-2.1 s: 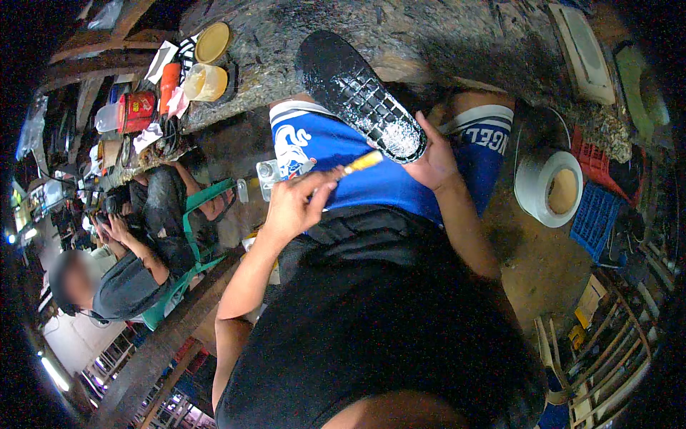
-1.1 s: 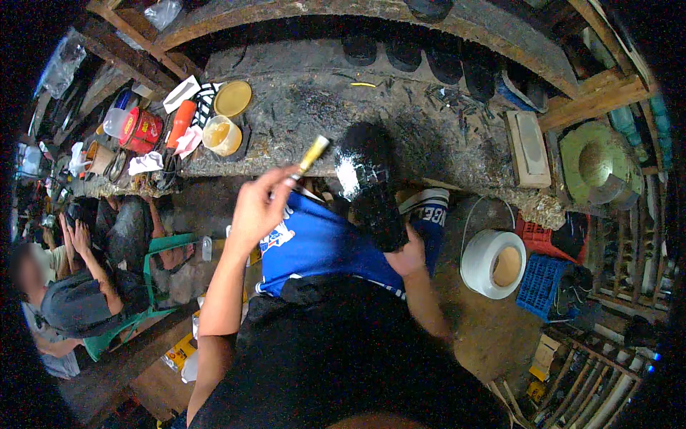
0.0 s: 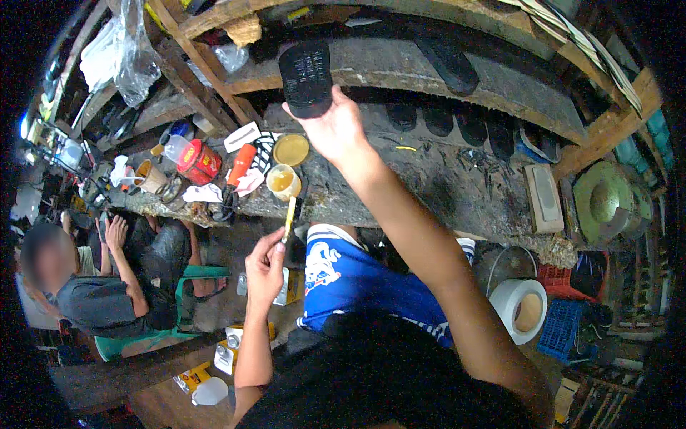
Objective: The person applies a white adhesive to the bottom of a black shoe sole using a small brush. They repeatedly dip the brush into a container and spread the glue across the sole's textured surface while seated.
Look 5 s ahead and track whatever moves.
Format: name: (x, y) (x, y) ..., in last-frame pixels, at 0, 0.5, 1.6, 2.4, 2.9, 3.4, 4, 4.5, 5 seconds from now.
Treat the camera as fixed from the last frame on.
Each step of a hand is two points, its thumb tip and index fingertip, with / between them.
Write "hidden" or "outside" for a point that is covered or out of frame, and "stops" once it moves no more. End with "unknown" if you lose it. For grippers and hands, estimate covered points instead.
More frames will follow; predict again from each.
small yellow glue brush: (288, 222) (315, 241) (298, 212) (244, 152) (315, 220) (359, 199) (357, 229) (370, 209) (352, 224)
black shoe sole: (307, 78) (298, 64) (298, 64) hidden hidden hidden hidden hidden hidden
black shoe sole: hidden hidden (402, 208) (403, 224) (392, 244) stops
left hand: (281, 244)/(282, 230) (305, 265)/(307, 252) (284, 237)/(281, 223) (228, 175)/(232, 163) (297, 243)/(301, 230) (348, 218)/(350, 209) (343, 245)/(349, 233) (349, 222)/(357, 213) (333, 240)/(337, 232)
right hand: (336, 85)/(308, 73) (368, 102)/(378, 92) (427, 246)/(460, 216) (409, 272)/(441, 243) (394, 294)/(428, 273) stops

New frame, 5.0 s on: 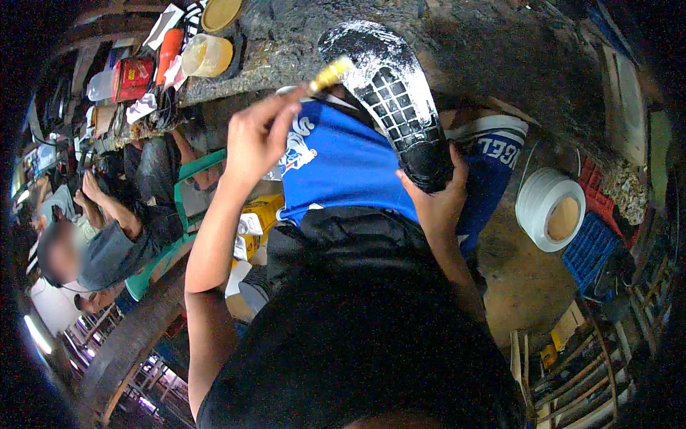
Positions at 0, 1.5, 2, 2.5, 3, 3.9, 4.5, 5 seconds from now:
small yellow glue brush: (322, 82) (332, 51) (343, 51) (321, 52) (332, 116) (192, 65) (323, 99) (362, 35)
black shoe sole: (392, 102) (387, 111) (388, 109) (392, 106) (393, 101) (418, 83) (397, 87) (395, 89)
left hand: (293, 110)/(298, 97) (313, 86)/(321, 63) (327, 84)/(331, 68) (300, 86)/(305, 68) (313, 140)/(317, 121) (169, 80)/(179, 65) (288, 133)/(298, 111) (333, 60)/(343, 45)
right hand: (398, 174)/(445, 145) (385, 188)/(431, 161) (392, 184)/(440, 159) (393, 183)/(443, 155) (399, 174)/(447, 146) (494, 135)/(470, 112) (465, 129)/(436, 110) (477, 128)/(432, 104)

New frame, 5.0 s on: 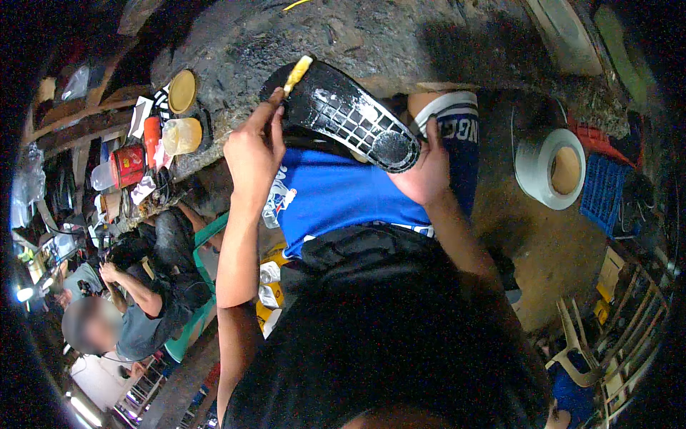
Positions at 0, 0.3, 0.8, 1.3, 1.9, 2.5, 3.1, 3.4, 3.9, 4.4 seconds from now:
small yellow glue brush: (293, 79) (348, 118) (407, 169) (291, 77) (261, 117) (300, 115) (246, 120) (293, 81) (280, 128) (290, 152)
left hand: (277, 109)/(281, 94) (325, 147)/(334, 130) (370, 184)/(383, 169) (275, 103)/(279, 90) (257, 147)/(256, 133) (285, 144)/(288, 134) (246, 145)/(242, 129) (280, 110)/(283, 92) (268, 152)/(271, 134) (276, 189)/(275, 169)
right hand: (428, 118)/(381, 112) (435, 117)/(392, 104) (431, 125)/(386, 116) (439, 119)/(389, 111) (446, 117)/(414, 97) (420, 124)/(397, 116) (443, 114)/(410, 104) (444, 112)/(403, 102) (431, 114)/(399, 109) (425, 121)/(388, 112)

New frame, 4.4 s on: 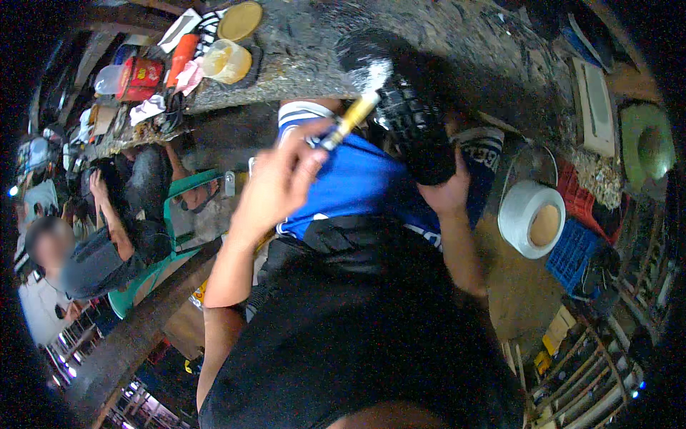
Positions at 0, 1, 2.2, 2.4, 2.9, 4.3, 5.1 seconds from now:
small yellow glue brush: (348, 122) (202, 85) (414, 175) (415, 172) (422, 132) (400, 198) (338, 72)
black shoe sole: (401, 103) (398, 84) (390, 91) (389, 90) (394, 92) (386, 95) (387, 95)
left hand: (319, 152)/(324, 133) (185, 122)/(184, 106) (375, 170)/(398, 164) (378, 175)/(396, 170) (381, 133)/(397, 126) (360, 208)/(375, 199) (309, 107)/(310, 95)
right hand: (462, 143)/(435, 123) (450, 123)/(423, 104) (461, 124)/(412, 109) (465, 123)/(405, 108) (444, 128)/(404, 108) (459, 129)/(410, 114) (458, 129)/(418, 111)

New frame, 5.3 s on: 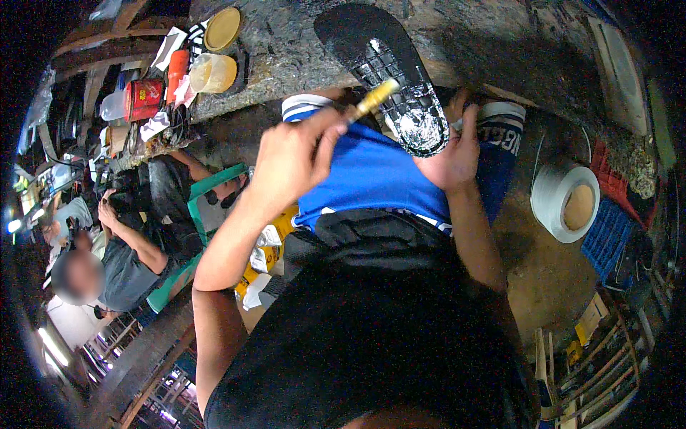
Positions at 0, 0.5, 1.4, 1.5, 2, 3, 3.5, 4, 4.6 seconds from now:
small yellow glue brush: (368, 105) (340, 47) (387, 133) (382, 109) (415, 131) (414, 155) (429, 134) (365, 189) (388, 80)
left hand: (329, 126)/(332, 118) (319, 74)/(325, 65) (351, 151)/(363, 142) (349, 139)/(361, 126) (378, 144)/(389, 134) (368, 152)/(389, 149) (386, 142)/(400, 134) (321, 193)/(341, 185) (365, 109)/(366, 101)
right hand: (473, 105)/(425, 87) (476, 104)/(421, 87) (453, 120)/(416, 98) (446, 115)/(413, 95) (478, 98)/(404, 83) (481, 99)/(417, 91) (477, 95)/(403, 81) (416, 119)/(422, 91) (458, 105)/(420, 91)

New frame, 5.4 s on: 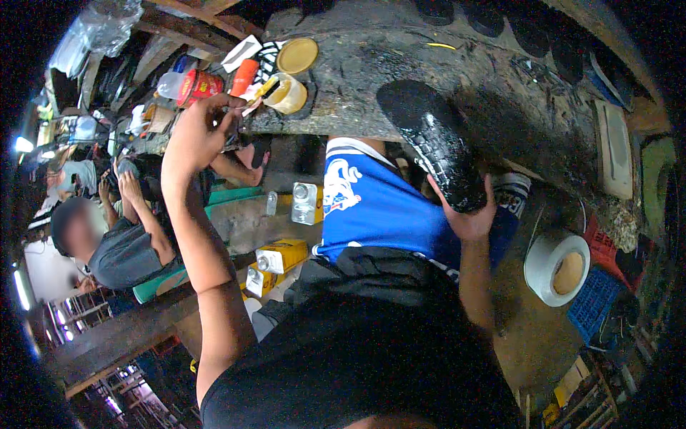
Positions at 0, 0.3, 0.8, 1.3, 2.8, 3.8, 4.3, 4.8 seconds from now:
small yellow glue brush: (257, 100) (264, 92) (283, 121) (401, 106) (367, 111) (364, 120) (371, 176) (351, 159)
black shoe sole: (434, 142) (432, 146) (424, 150) (418, 150) (421, 149) (426, 151) (428, 130) (528, 78)
left hand: (233, 113)/(234, 102) (234, 106)/(238, 93) (261, 149)/(264, 136) (380, 123)/(378, 118) (345, 133)/(348, 121) (348, 145)/(350, 135) (352, 196)/(355, 181) (334, 182)/(335, 165)
right hand: (486, 175)/(460, 152) (485, 177)/(462, 155) (470, 179)/(449, 160) (468, 177)/(443, 163) (449, 189)/(439, 171) (473, 182)/(449, 169) (476, 174)/(456, 157) (556, 159)/(538, 126)

